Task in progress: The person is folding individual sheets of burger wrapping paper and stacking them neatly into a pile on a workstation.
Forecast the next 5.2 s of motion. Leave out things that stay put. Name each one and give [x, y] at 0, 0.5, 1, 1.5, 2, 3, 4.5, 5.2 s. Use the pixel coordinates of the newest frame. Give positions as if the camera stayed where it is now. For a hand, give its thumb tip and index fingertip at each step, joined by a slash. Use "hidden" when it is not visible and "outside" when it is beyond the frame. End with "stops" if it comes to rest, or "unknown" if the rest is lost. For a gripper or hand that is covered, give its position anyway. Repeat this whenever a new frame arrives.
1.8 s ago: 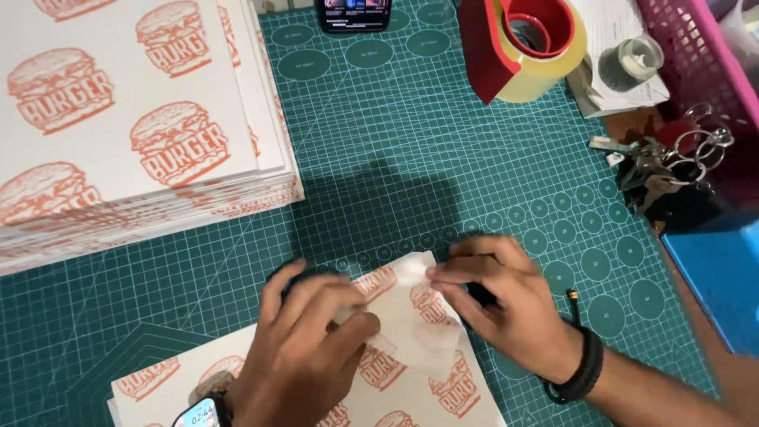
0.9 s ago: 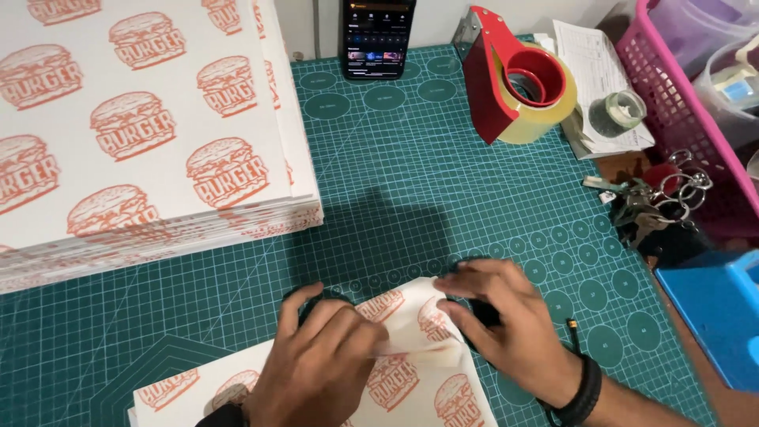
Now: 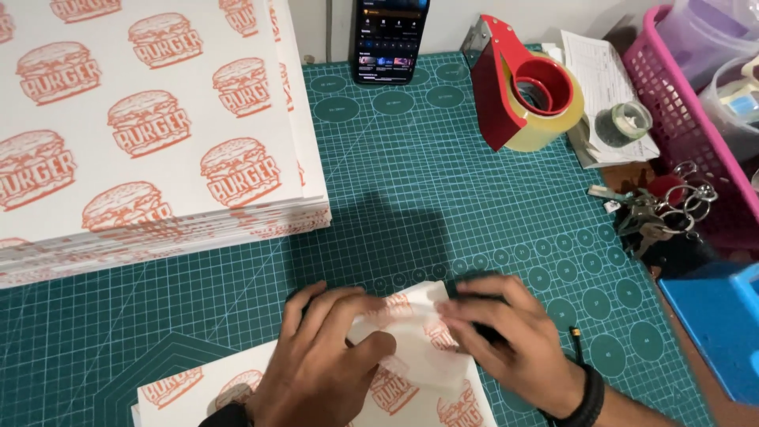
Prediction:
thin stack of burger wrapping sheets: [353, 400] [402, 320] [403, 317] [404, 319] [400, 324] [400, 341] [386, 357] [368, 360]
left hand: [376, 344]/[385, 346] [371, 324]/[374, 344] [374, 327]/[372, 343] [356, 327]/[364, 346] [368, 328]/[374, 325] [372, 336]/[381, 354] [392, 347]/[384, 349] [388, 348]/[384, 347]
right hand: [449, 326]/[447, 306] [442, 310]/[441, 305] [440, 302]/[442, 284] [464, 312]/[461, 300] [448, 340]/[455, 327] [444, 315]/[438, 294] [447, 334]/[453, 323] [452, 321]/[449, 307]

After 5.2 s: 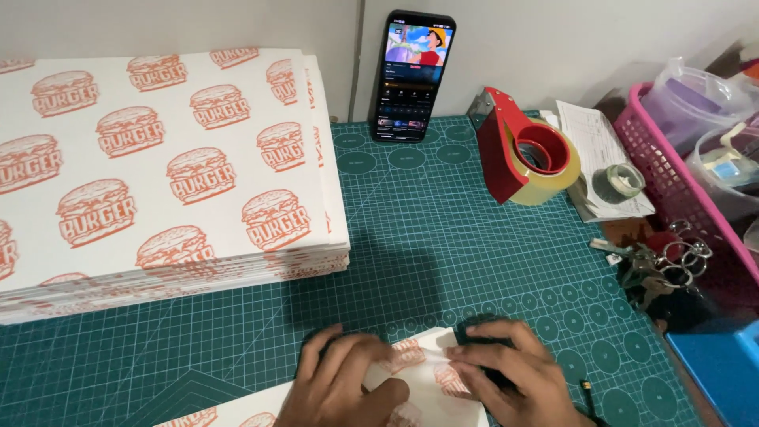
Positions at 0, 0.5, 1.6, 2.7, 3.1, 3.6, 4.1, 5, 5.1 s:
thin stack of burger wrapping sheets: [379, 406] [375, 411] [371, 422] outside stops
left hand: [400, 394]/[396, 392] [401, 385]/[389, 404] [382, 377]/[390, 401] [391, 377]/[404, 383] [380, 375]/[396, 395] [378, 369]/[394, 396] [389, 371]/[393, 401] [389, 379]/[395, 391] [394, 374]/[395, 397]
right hand: [462, 368]/[459, 354] [460, 362]/[454, 347] [451, 365]/[451, 342] [451, 366]/[451, 335] [468, 367]/[471, 352] [470, 367]/[471, 351] [477, 358]/[473, 346] [461, 373]/[461, 358] [476, 376]/[478, 371]

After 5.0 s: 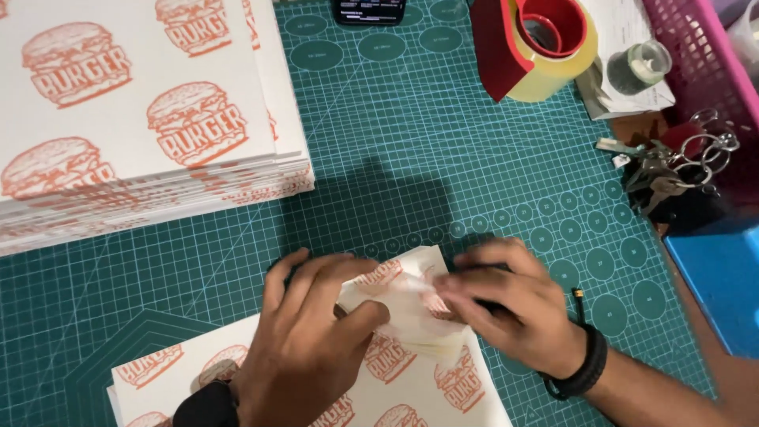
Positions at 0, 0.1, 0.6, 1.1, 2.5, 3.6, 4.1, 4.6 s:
right hand: [447, 295]/[448, 281] [464, 298]/[466, 294] [451, 308]/[459, 295] [441, 290]/[440, 272] [434, 290]/[442, 252] [438, 288]/[436, 258] [464, 289]/[450, 271] [457, 302]/[464, 291]

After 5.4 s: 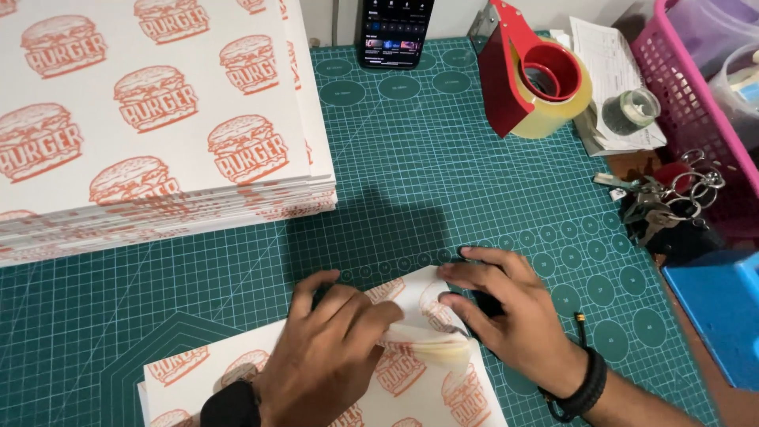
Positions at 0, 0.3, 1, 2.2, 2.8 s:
thin stack of burger wrapping sheets: [342, 388] [339, 390] [338, 394] [354, 426] [556, 313]
left hand: [371, 328]/[393, 317] [373, 334]/[391, 338] [372, 330]/[383, 338] [396, 358]/[414, 373] [329, 398]/[322, 362]
right hand: [446, 302]/[447, 276] [447, 308]/[445, 283] [456, 326]/[458, 311] [481, 378]/[440, 353] [689, 288]/[665, 259]

